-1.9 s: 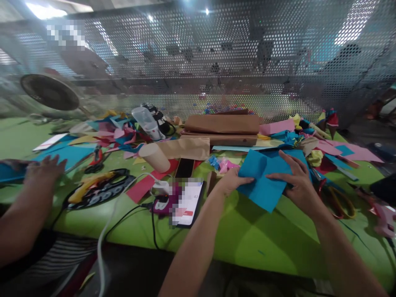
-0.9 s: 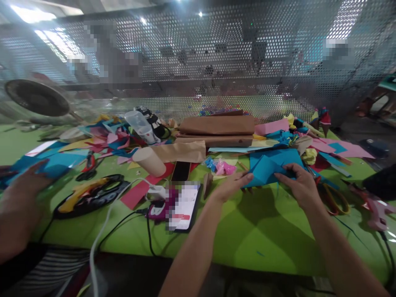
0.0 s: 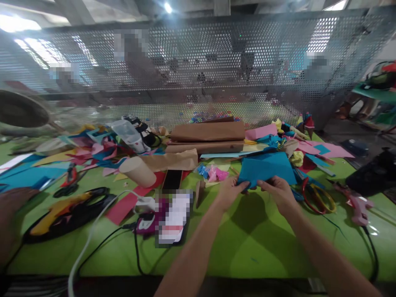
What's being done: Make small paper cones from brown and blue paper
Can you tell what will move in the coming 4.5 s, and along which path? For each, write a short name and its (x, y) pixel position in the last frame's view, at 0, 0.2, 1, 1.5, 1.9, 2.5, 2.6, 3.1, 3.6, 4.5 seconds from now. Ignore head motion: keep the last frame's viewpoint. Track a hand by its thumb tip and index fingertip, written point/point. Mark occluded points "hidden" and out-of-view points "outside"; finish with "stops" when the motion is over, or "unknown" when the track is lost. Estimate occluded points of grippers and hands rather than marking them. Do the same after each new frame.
creased blue paper square: (256, 172) (257, 171) (259, 175) (256, 173) (258, 176) (256, 174) (255, 176) (252, 184) (254, 184) (251, 181)
left hand: (253, 182)/(252, 182) (252, 182)/(250, 184) (238, 174)/(235, 174) (250, 179)/(249, 184) (254, 184)/(251, 187) (248, 180)/(246, 184) (245, 177)/(243, 182) (245, 181)/(245, 183) (245, 182)/(245, 184) (243, 179)/(243, 182)
right hand: (258, 180)/(263, 186) (266, 174)/(273, 181) (264, 179)/(268, 180) (259, 182)/(260, 179) (261, 180)/(261, 175) (261, 179)/(263, 181) (258, 182)/(259, 180) (258, 183)/(266, 185) (264, 177)/(272, 183) (265, 176)/(266, 167)

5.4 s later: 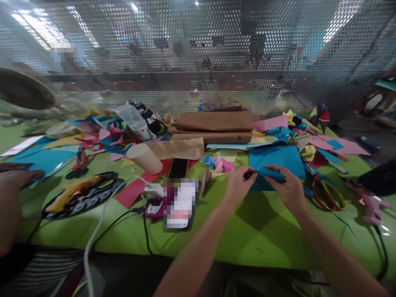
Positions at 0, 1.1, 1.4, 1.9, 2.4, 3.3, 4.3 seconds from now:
creased blue paper square: (265, 177) (271, 184) (274, 187) (272, 178) (268, 177) (261, 178) (261, 176)
left hand: (256, 174)/(257, 174) (269, 182)/(269, 170) (269, 181)/(270, 174) (268, 179)/(269, 171) (268, 179)/(262, 160) (251, 169)/(250, 166) (253, 173)/(255, 171)
right hand: (266, 176)/(266, 167) (269, 180)/(269, 165) (269, 178)/(268, 163) (271, 177)/(273, 159) (273, 175)/(275, 157) (273, 176)/(272, 169) (271, 177)/(270, 173)

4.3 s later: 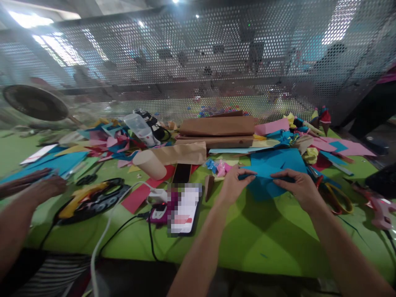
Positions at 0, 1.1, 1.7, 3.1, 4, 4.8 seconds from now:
creased blue paper square: (264, 179) (263, 176) (265, 170) (262, 176) (263, 175) (269, 174)
left hand: (255, 176)/(257, 174) (261, 178)/(263, 177) (260, 177)/(262, 176) (263, 178)/(260, 172) (262, 179)/(258, 171) (258, 175)/(255, 156)

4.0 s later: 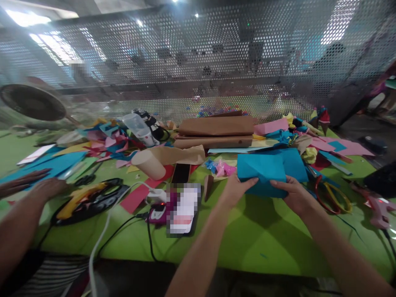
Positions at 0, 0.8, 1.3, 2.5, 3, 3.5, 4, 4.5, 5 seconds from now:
creased blue paper square: (262, 175) (268, 174) (269, 178) (278, 182) (272, 175) (273, 178) (274, 180) stops
left hand: (261, 178)/(257, 170) (258, 175)/(254, 156) (262, 182)/(266, 172) (273, 189)/(268, 169) (261, 178)/(264, 182) (257, 176)/(260, 179) (260, 177)/(265, 174) (260, 180)/(264, 176) (258, 179)/(263, 172)
right hand: (270, 181)/(266, 176) (273, 175)/(272, 172) (271, 178)/(271, 173) (289, 165)/(293, 168) (271, 179)/(276, 179) (267, 181)/(267, 182) (266, 181)/(265, 175) (265, 182)/(267, 182) (266, 179)/(264, 177)

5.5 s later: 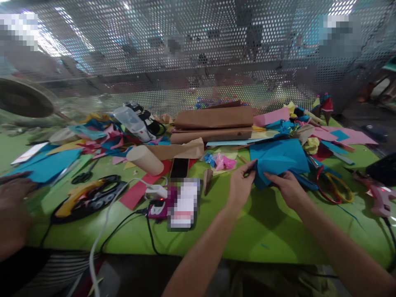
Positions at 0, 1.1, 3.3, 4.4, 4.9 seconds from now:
left hand: (257, 172)/(259, 159) (260, 172)/(262, 169) (258, 174)/(263, 163) unknown
right hand: (264, 173)/(263, 173) (265, 175)/(271, 178) (266, 171)/(270, 177) (266, 172)/(269, 181) (262, 179)/(261, 177)

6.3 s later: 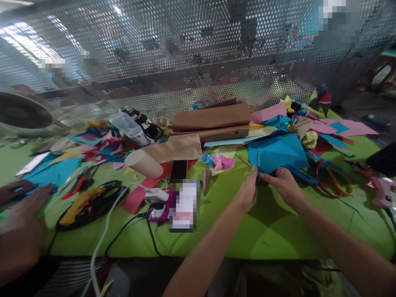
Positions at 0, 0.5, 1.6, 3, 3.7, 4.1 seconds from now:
creased blue paper square: (274, 162) (276, 159) (273, 160) (275, 175) (273, 173) (273, 170)
left hand: (256, 165)/(264, 165) (260, 168)/(259, 161) (255, 169)/(259, 176) (258, 176)/(256, 171) (255, 172)/(255, 171) (252, 171)/(253, 174)
right hand: (257, 176)/(259, 182) (257, 176)/(263, 182) (288, 153)/(297, 138) (274, 165)/(275, 165) (274, 164)/(274, 165) (271, 167)/(274, 167)

